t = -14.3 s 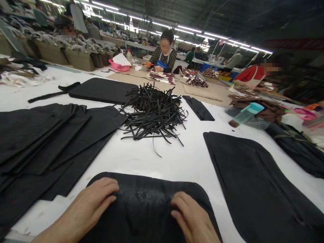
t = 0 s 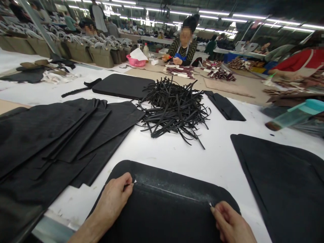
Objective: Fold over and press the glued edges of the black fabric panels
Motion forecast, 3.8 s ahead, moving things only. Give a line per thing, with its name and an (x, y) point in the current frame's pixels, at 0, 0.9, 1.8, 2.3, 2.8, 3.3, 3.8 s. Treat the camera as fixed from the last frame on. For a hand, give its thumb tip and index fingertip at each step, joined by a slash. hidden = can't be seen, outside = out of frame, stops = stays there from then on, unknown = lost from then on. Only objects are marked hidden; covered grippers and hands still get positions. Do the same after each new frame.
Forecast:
black fabric panel with glued slit: (163, 211) (165, 216) (163, 214) (161, 214) (165, 216) stops
left hand: (129, 184)/(128, 189) (154, 213)/(171, 207) (120, 210)/(147, 200) (117, 206)/(135, 201) (111, 203)/(130, 189) (152, 231)/(166, 215) (129, 200)/(129, 207)

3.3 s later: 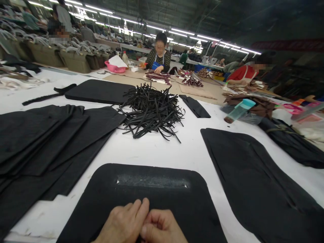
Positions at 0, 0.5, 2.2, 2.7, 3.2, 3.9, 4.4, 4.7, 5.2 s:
black fabric panel with glued slit: (148, 204) (148, 203) (152, 201) (148, 197) (146, 198) (149, 201) (147, 200) (147, 197) (149, 200)
left hand: (136, 219)/(149, 202) (113, 195)/(112, 202) (115, 179)/(125, 176) unknown
right hand: (136, 226)/(140, 235) (188, 190)/(192, 199) (187, 178)/(190, 186) (189, 180)/(191, 185) (189, 180)/(191, 185) (189, 180)/(192, 187) (160, 188)/(151, 178) (161, 190)/(151, 180) (178, 194)/(168, 181)

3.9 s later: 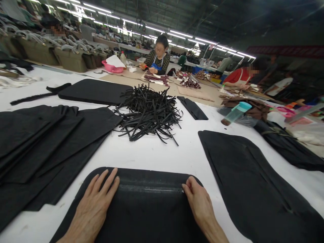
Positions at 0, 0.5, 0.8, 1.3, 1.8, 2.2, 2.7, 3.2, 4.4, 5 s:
black fabric panel with glued slit: (144, 209) (142, 208) (142, 205) (144, 208) (141, 208) (141, 211) (139, 209) (145, 217) (137, 211) (138, 213)
left hand: (98, 197)/(119, 180) (131, 196)/(145, 186) (140, 198)/(145, 184) (107, 199)/(126, 187) (91, 194)/(106, 182) (94, 195)/(109, 181) (135, 224)/(153, 213) (137, 217)/(154, 211) (159, 197)/(162, 205) (109, 193)/(117, 197)
right hand: (186, 185)/(189, 192) (156, 195)/(147, 185) (157, 197)/(147, 186) (175, 201)/(164, 187) (188, 199)/(177, 189) (183, 184)/(176, 181) (159, 176)/(157, 179) (174, 184)/(164, 182) (186, 189)/(175, 176) (171, 197)/(164, 200)

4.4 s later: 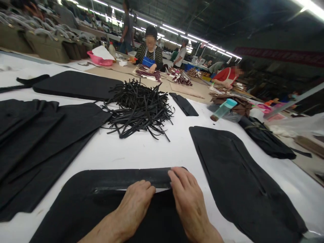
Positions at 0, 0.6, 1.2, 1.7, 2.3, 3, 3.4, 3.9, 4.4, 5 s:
left hand: (150, 193)/(153, 200) (95, 194)/(105, 197) (106, 185)/(114, 179) (122, 193)/(127, 200) (123, 204)/(131, 202) (131, 211)/(140, 192) (127, 212)/(146, 193) (126, 210)/(147, 192) (126, 212)/(146, 193) (135, 210)/(142, 192)
right hand: (176, 183)/(165, 171) (162, 192)/(154, 195) (143, 193)/(137, 197) (142, 193)/(137, 196) (143, 201)/(138, 198) (158, 202)/(154, 198) (175, 203)/(168, 195) (180, 199)/(173, 191) (183, 201)/(174, 192) (172, 207)/(159, 196)

